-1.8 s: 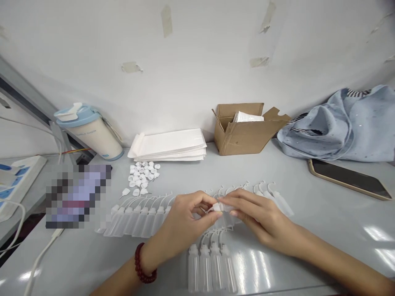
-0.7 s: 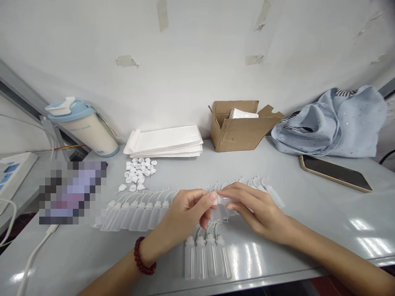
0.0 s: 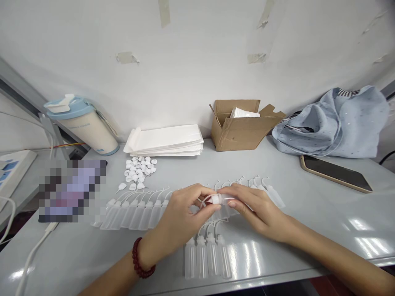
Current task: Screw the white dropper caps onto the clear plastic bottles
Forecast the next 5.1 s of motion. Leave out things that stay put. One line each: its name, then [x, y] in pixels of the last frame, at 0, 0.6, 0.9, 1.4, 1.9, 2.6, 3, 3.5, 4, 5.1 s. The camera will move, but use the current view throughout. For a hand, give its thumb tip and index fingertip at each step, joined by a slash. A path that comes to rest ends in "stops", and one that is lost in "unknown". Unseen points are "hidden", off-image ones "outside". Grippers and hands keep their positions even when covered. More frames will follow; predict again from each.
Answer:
clear plastic bottle: [227, 199] [223, 202] [227, 201] [235, 200] [232, 197] [230, 197] [233, 198] [233, 202] [238, 173] [246, 152]
white dropper cap: [215, 199] [215, 202] [215, 201] [218, 201] [217, 201] [217, 201] [218, 202] [222, 208] [224, 175] [239, 154]
left hand: [219, 204]/[218, 202] [219, 196]/[214, 219] [218, 205]/[218, 206] [222, 204]/[219, 212] [219, 205]/[218, 208] [216, 207]/[219, 206] [221, 204]/[222, 214] [220, 213]/[224, 209] [199, 184]/[201, 179] [158, 172]/[157, 173]
right hand: [231, 201]/[215, 195] [232, 205]/[215, 199] [231, 204]/[218, 197] [230, 205]/[224, 192] [231, 200]/[228, 200] [230, 196]/[225, 198] [233, 200]/[226, 197] [231, 197]/[229, 204] [236, 174]/[234, 173] [243, 171]/[241, 177]

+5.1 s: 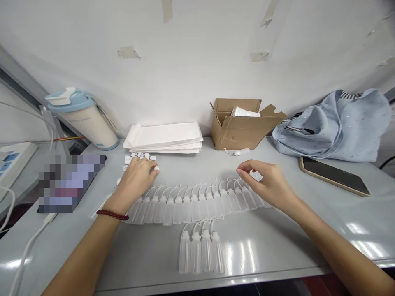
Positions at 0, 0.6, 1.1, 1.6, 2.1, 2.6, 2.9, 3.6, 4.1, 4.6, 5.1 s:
clear plastic bottle: [218, 256] [218, 257] [227, 267] [230, 237] [225, 214] [225, 197] [223, 197] [224, 196] [226, 194] [228, 194] [227, 198]
white dropper cap: [156, 168] [177, 173] [180, 173] [189, 179] [209, 198] [211, 198] [211, 198] [212, 197] [211, 195] [214, 198] [214, 202]
left hand: [157, 168]/[156, 170] [176, 174]/[178, 174] [179, 174]/[181, 175] [189, 182]/[190, 181] [213, 204]/[215, 198] [212, 201]/[214, 204] [212, 201]/[215, 201] [212, 200]/[214, 202] [214, 196]/[213, 209] [216, 203]/[219, 203] [218, 205]/[209, 216]
right hand: [240, 170]/[238, 176] [222, 250]/[244, 260] [228, 268]/[248, 274] [230, 236]/[245, 242] [224, 218]/[211, 216] [223, 196]/[213, 197] [225, 188]/[219, 197] [224, 186]/[221, 197] [223, 193]/[220, 193] [227, 192]/[221, 196] [224, 196]/[217, 198]

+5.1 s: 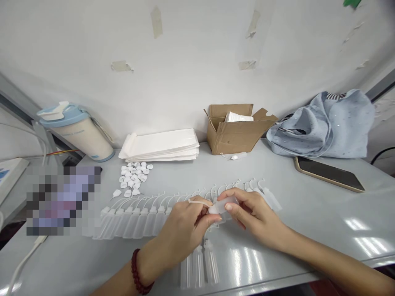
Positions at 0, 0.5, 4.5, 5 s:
clear plastic bottle: [226, 205] [232, 214] [244, 159] [244, 159]
white dropper cap: [213, 210] [215, 218] [237, 163] [237, 163]
left hand: [217, 212]/[209, 225] [223, 223]/[216, 249] [147, 179]/[150, 179] [147, 181]/[150, 178]
right hand: [223, 202]/[217, 205] [231, 216]/[218, 211] unknown

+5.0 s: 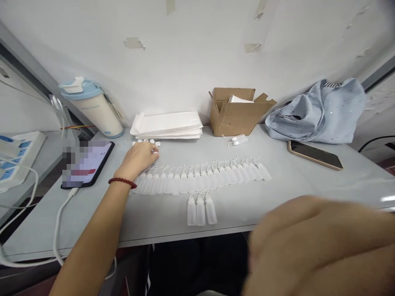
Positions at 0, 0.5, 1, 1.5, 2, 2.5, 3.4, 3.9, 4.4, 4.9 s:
clear plastic bottle: [211, 211] [211, 211] [210, 212] [221, 205] [221, 171] [218, 169] [217, 167] [218, 167] [220, 164] [220, 165]
white dropper cap: hidden hidden [155, 154] [158, 143] [199, 156] [207, 158] [209, 164] stops
left hand: [156, 154]/[157, 153] [157, 154]/[158, 154] [155, 155]/[157, 152] [163, 145]/[161, 139] [202, 154]/[203, 154] [209, 159]/[209, 157] [210, 160]/[210, 165] [211, 159]/[208, 179] [213, 169]/[210, 170] [210, 167]/[207, 180]

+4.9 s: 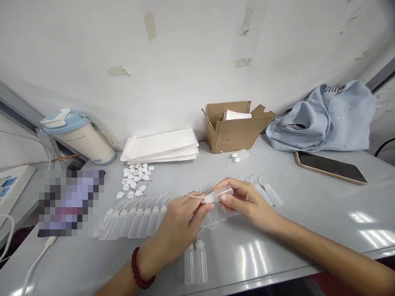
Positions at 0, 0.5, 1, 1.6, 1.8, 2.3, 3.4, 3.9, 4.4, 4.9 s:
clear plastic bottle: [222, 193] [218, 194] [215, 194] [216, 193] [217, 196] [216, 196] [225, 174] [239, 167] [236, 171] [236, 171]
white dropper cap: [209, 199] [205, 197] [202, 197] [203, 196] [203, 199] [204, 201] [213, 174] [229, 164] stops
left hand: [209, 203]/[206, 219] [207, 194]/[204, 218] [204, 199]/[204, 209] [205, 190]/[206, 214] [205, 195]/[201, 219] [207, 205]/[206, 209] [177, 183]/[179, 180] [141, 186]/[144, 188] [161, 185]/[163, 177] [169, 186]/[172, 178]
right hand: [218, 195]/[214, 195] [217, 194]/[213, 194] [219, 193]/[216, 195] [223, 197]/[217, 191] [222, 197]/[217, 191] [222, 192]/[219, 197] [227, 174]/[229, 173] [236, 166]/[237, 164] [207, 260]/[229, 269] [206, 272]/[226, 270]

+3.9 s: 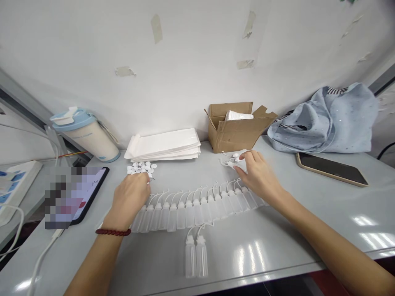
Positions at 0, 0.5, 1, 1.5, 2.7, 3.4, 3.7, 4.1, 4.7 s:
clear plastic bottle: [202, 259] [202, 259] [206, 259] [217, 246] [214, 200] [218, 190] [219, 191] [218, 190] [220, 194]
white dropper cap: hidden [166, 180] [172, 182] [185, 185] [205, 189] [205, 193] [205, 193] [205, 192] [211, 199]
left hand: [144, 183]/[147, 185] [163, 182]/[166, 175] [171, 183]/[174, 176] [189, 187]/[189, 181] [206, 187]/[206, 185] [208, 192]/[208, 195] [206, 194]/[208, 194] [208, 191]/[210, 200] [209, 203]/[211, 207]
right hand: [238, 165]/[239, 163] [208, 255]/[229, 264] [206, 267]/[226, 265] [220, 257]/[233, 253] [215, 202]/[209, 207] [218, 193]/[214, 187] [218, 191]/[213, 193] [219, 187]/[215, 193] [220, 183]/[227, 198]

